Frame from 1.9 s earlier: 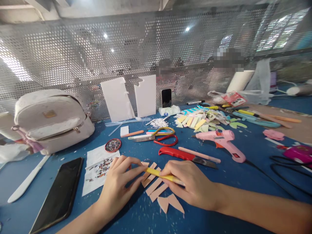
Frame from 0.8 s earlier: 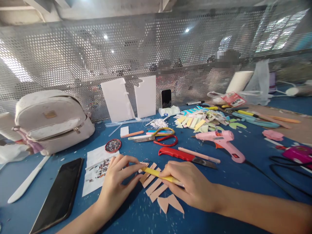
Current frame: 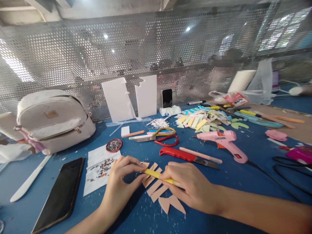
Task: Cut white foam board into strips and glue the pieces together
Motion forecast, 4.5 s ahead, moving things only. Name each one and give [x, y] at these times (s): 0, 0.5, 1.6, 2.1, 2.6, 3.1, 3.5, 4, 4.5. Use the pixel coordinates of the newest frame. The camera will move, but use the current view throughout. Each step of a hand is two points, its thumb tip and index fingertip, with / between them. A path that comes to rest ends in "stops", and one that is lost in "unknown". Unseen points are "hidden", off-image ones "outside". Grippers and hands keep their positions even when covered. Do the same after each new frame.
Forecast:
yellow marker pen: [164, 177] [165, 179] [163, 179] [163, 186] [163, 187] [163, 189] [155, 213] [159, 220] [159, 220]
left hand: [145, 171]/[148, 172] [144, 169]/[146, 174] [139, 166]/[140, 166] [135, 165]/[140, 163] [136, 165]/[138, 158] [135, 164]/[140, 161] [139, 163]/[134, 155] [139, 163]/[136, 152] [129, 158]/[127, 145]
right hand: [166, 180]/[163, 182] [167, 181]/[163, 183] [168, 182]/[165, 185] [169, 188]/[166, 191] [169, 191]/[166, 193] [170, 194]/[166, 196] [170, 227]/[157, 220] [144, 171]/[139, 160] [140, 150]/[140, 152]

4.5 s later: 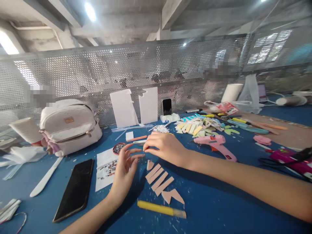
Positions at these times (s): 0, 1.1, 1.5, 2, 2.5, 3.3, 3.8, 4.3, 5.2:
yellow marker pen: [161, 209] [161, 209] [161, 209] [161, 209] [165, 196] [165, 171] [166, 172] [163, 160] [163, 160]
white foam board with notched corner: [149, 106] [149, 106] [149, 106] [149, 106] [149, 106] [151, 106] [158, 90] [159, 200] [158, 221]
red utility knife: [185, 156] [185, 156] [185, 156] [185, 156] [185, 156] [185, 156] [185, 156] [188, 156] [198, 157]
left hand: [136, 156]/[134, 146] [140, 161]/[140, 150] [150, 169]/[149, 168] [152, 171]/[160, 172] [143, 157]/[147, 159] [145, 103]/[142, 101] [147, 92]/[147, 91] [135, 173]/[137, 167] [138, 196]/[147, 187]
right hand: [146, 149]/[146, 152] [197, 106]/[200, 108] [191, 110]/[192, 112] [175, 176]/[167, 168] [174, 200]/[166, 191] [174, 182]/[164, 179] [176, 181]/[164, 178] unknown

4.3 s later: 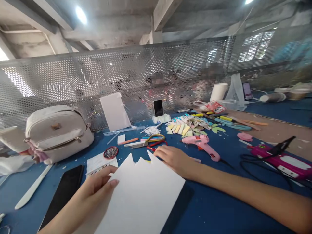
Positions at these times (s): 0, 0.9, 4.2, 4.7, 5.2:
white foam board with notched corner: [139, 201] [139, 222] [119, 203] stops
red utility knife: [174, 158] [175, 158] [153, 200] [160, 207] [185, 201]
left hand: [118, 177]/[123, 170] [122, 199]/[132, 189] unknown

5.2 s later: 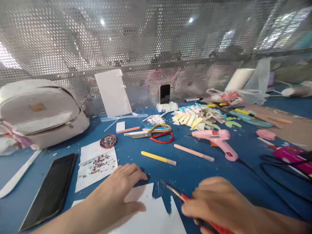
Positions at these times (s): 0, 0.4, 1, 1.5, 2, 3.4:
white foam board with notched corner: [139, 218] [139, 218] outside [129, 220] [130, 211] [150, 128]
red utility knife: [205, 218] [235, 229] outside [250, 218] [236, 198] [198, 112]
small white foam triangle: hidden [147, 199] [137, 216] [137, 168] [135, 163] [132, 208]
left hand: [143, 203]/[147, 182] [148, 216]/[151, 192] outside/[144, 204] [147, 169]/[139, 167] [145, 169]/[138, 161] [133, 222]/[137, 197]
right hand: [197, 221]/[186, 216] [207, 208]/[192, 205] outside/[189, 224] [194, 209]/[193, 183] [186, 192]/[187, 173] [180, 115]/[188, 104]

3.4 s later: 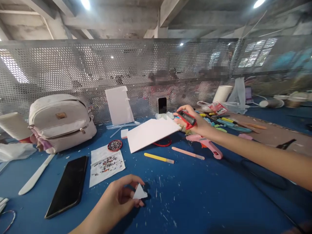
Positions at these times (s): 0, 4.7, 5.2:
white foam board with notched corner: [151, 133] [150, 140] [150, 140]

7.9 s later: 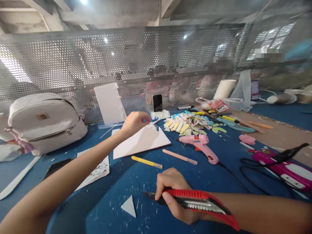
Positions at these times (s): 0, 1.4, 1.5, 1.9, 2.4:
red utility knife: [197, 203] [170, 199] [169, 199] [168, 203] [168, 204]
small white foam triangle: [129, 207] [126, 177] [126, 177] [129, 183] [129, 183]
left hand: [149, 123]/[149, 123] [127, 179]/[127, 171] [127, 179]/[127, 171] [132, 162]/[134, 148] [133, 160]/[135, 127]
right hand: [161, 194]/[159, 200] [146, 194]/[143, 183] [146, 193]/[142, 183] [148, 194]/[141, 187] [149, 197]/[143, 189]

